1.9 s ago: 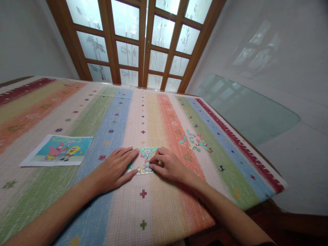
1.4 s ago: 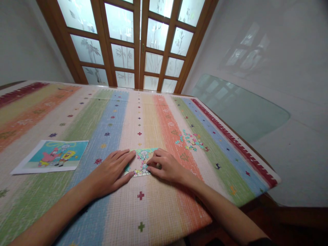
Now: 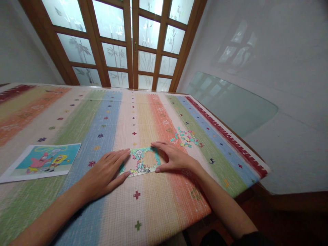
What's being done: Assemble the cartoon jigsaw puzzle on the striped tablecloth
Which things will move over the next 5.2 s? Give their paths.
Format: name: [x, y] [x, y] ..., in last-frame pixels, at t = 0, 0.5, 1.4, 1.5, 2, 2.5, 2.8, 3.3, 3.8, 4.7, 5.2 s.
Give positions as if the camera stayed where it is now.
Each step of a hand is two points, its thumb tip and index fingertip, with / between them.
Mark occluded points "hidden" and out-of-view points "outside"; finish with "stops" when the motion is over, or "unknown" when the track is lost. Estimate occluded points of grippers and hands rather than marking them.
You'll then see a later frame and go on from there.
left hand: [127, 174]/[132, 154] [127, 174]/[133, 154] [127, 173]/[133, 154] [127, 174]/[133, 155] [127, 173]/[133, 155] [127, 173]/[133, 155] [128, 173]/[133, 156] [127, 173]/[133, 156] [127, 173]/[133, 155] [116, 157]/[112, 167] [116, 159]/[111, 167]
right hand: [156, 173]/[150, 145] [156, 173]/[149, 147] [156, 172]/[147, 151] [155, 172]/[147, 151] [152, 173]/[145, 153] [151, 171]/[145, 151] [154, 164]/[148, 148] [189, 144]/[184, 144] [188, 145]/[189, 147] [197, 147]/[194, 148] [198, 141]/[194, 140]

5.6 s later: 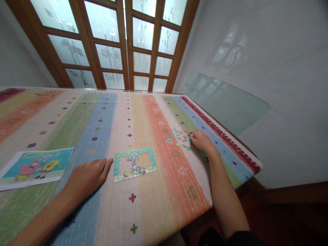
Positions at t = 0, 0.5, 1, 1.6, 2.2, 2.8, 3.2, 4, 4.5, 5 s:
yellowish jigsaw piece: hidden hidden hidden hidden hidden hidden hidden [177, 143] [177, 144] [143, 156]
right hand: [192, 137]/[187, 135] [188, 135]/[185, 136] [186, 138]/[183, 138] [183, 139]/[183, 139] [181, 140]/[182, 141] [180, 140]/[180, 139] [180, 141]/[178, 138] [180, 143]/[178, 142] [179, 141]/[179, 142] [144, 158]/[147, 157]

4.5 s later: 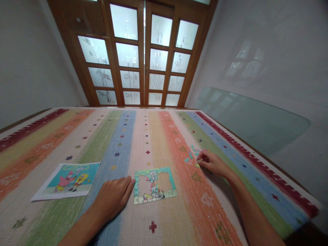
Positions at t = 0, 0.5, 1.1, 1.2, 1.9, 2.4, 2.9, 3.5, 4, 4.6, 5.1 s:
yellowish jigsaw piece: [197, 165] [163, 177] [155, 182] [155, 182] [157, 181] [156, 182] [156, 182] [155, 183] hidden hidden hidden
left hand: [132, 182]/[128, 192] [132, 182]/[127, 191] [133, 183]/[128, 191] [133, 183]/[128, 191] [134, 183]/[128, 191] [134, 183]/[128, 192] [134, 182]/[128, 191] [133, 182]/[127, 191] [147, 203]/[155, 186] [149, 197]/[155, 180] [149, 193]/[153, 176]
right hand: [199, 161]/[199, 162] [164, 179]/[167, 178] [155, 184]/[157, 183] [156, 183]/[157, 183] [161, 183]/[156, 184] [160, 183]/[158, 186] [159, 183]/[157, 186] [163, 177]/[160, 173] [158, 196]/[154, 173] stops

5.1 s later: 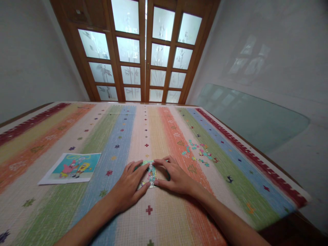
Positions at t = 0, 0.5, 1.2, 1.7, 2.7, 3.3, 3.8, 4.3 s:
yellow and white jigsaw piece: hidden hidden hidden [211, 151] [192, 148] [159, 165] [156, 168] [155, 171]
left hand: [146, 181]/[150, 166] [146, 181]/[151, 166] [143, 181]/[148, 166] [143, 180]/[149, 166] [144, 182]/[150, 173] stops
right hand: [155, 183]/[152, 164] [155, 185]/[150, 165] [172, 160]/[171, 158] [215, 151]/[209, 148] [192, 147]/[191, 147] [162, 165]/[156, 165] [160, 169]/[155, 168] [160, 174]/[154, 173]

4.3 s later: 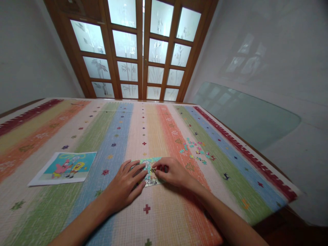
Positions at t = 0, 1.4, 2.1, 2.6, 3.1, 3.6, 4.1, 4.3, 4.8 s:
right hand: [157, 173]/[152, 172] [153, 172]/[154, 173] [154, 172]/[153, 173] [154, 171]/[153, 173] [156, 166]/[154, 168] [160, 165]/[157, 166] [195, 150]/[190, 149] [201, 153]/[195, 152] [198, 154]/[197, 155]

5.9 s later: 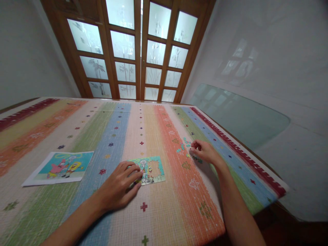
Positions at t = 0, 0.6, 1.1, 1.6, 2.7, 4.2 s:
yellow jigsaw piece: [191, 149] [158, 169] [151, 173] stops
left hand: [138, 182]/[145, 178] [138, 182]/[144, 183] [140, 184]/[144, 185] [139, 183]/[144, 185] [137, 181]/[141, 180] [136, 179]/[139, 163]
right hand: [192, 150]/[192, 150] [156, 170]/[158, 168] [151, 177]/[150, 176] [151, 177]/[151, 175] [150, 175]/[151, 178] [155, 183]/[149, 157]

